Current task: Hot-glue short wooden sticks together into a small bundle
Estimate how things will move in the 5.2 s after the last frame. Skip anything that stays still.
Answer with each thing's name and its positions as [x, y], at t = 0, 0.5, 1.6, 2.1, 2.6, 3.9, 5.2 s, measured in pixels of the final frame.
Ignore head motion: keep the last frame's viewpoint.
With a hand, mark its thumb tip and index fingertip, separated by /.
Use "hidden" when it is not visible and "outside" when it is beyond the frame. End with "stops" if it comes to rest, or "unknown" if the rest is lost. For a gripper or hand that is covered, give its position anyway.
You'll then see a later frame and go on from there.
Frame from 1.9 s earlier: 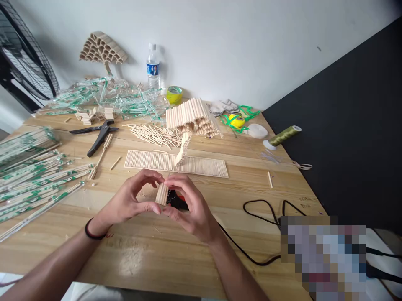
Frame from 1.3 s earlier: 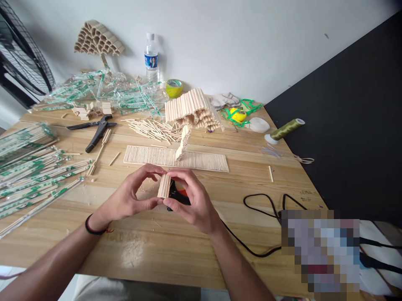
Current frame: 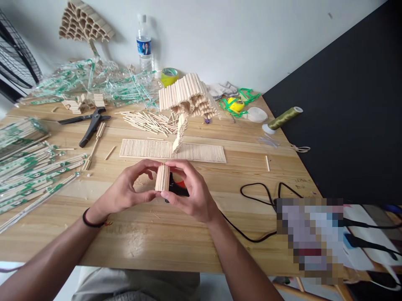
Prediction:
left hand: [160, 193]/[165, 168] [164, 192]/[166, 164] [159, 176]/[162, 179] [159, 176]/[152, 188] [158, 180]/[155, 190] [159, 183]/[155, 197] [159, 182]/[156, 198]
right hand: [160, 194]/[165, 166] [166, 186]/[170, 166] [174, 172]/[175, 172] [172, 173]/[173, 171] [164, 183]/[164, 175] [165, 187]/[163, 176] [165, 184]/[163, 173]

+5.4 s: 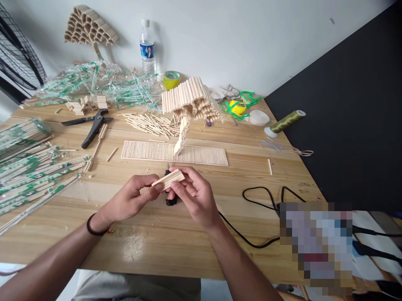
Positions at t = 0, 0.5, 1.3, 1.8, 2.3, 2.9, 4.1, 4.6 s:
small bundle of wooden sticks: [169, 180] [164, 183] [162, 181] [162, 182] [161, 181] [162, 187] [149, 165] [147, 170]
left hand: [164, 186]/[165, 200] [156, 179]/[164, 178] [157, 179]/[163, 179] [155, 179]/[163, 178] [154, 180]/[161, 178] [156, 183]/[159, 184] [146, 169]/[145, 165] [142, 170]/[140, 175]
right hand: [171, 183]/[168, 173] [169, 188]/[167, 181] [170, 191]/[163, 182] [175, 182]/[177, 189] [174, 182]/[170, 181] [176, 188]/[178, 193] [198, 164]/[194, 179] [183, 159]/[180, 164]

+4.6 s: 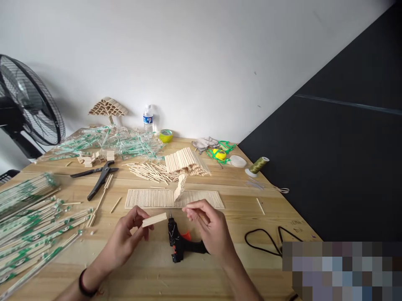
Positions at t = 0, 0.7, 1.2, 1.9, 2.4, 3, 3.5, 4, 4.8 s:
small bundle of wooden sticks: [155, 220] [165, 241] [169, 231] [167, 233] [165, 246] [164, 245] [157, 231] [152, 219] [152, 221]
black hot glue gun: [182, 243] [182, 243] [182, 243] [182, 243] [182, 243] [182, 243] [182, 243] [181, 239] [188, 226]
left hand: [150, 221]/[148, 226] [147, 239]/[153, 243] [155, 241]/[161, 225] [162, 254]/[168, 222] [164, 274]/[168, 231] [168, 272]/[165, 231] [161, 246]/[161, 217] [158, 232]/[153, 209] [157, 235]/[154, 210]
right hand: [188, 208]/[185, 213] [164, 247]/[162, 235] [171, 237]/[166, 228] [169, 234]/[170, 217] [168, 238]/[169, 228] [168, 233]/[169, 232] [187, 213]/[184, 215] [188, 246]/[183, 238] [177, 227]/[190, 238]

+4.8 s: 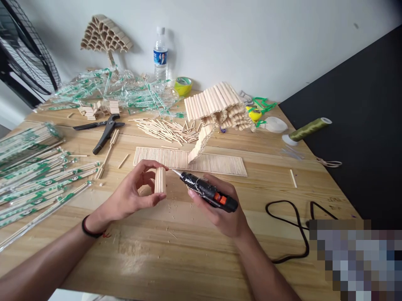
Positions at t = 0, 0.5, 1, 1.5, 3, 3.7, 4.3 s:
left hand: [165, 195]/[162, 170] [164, 199]/[163, 169] [164, 201]/[164, 168] [164, 203]/[165, 167] stops
right hand: [190, 190]/[206, 202] [190, 196]/[197, 205] [193, 198]/[197, 207] [190, 205]/[197, 212] [187, 203]/[200, 205] [187, 204]/[205, 208] [187, 204]/[203, 207]

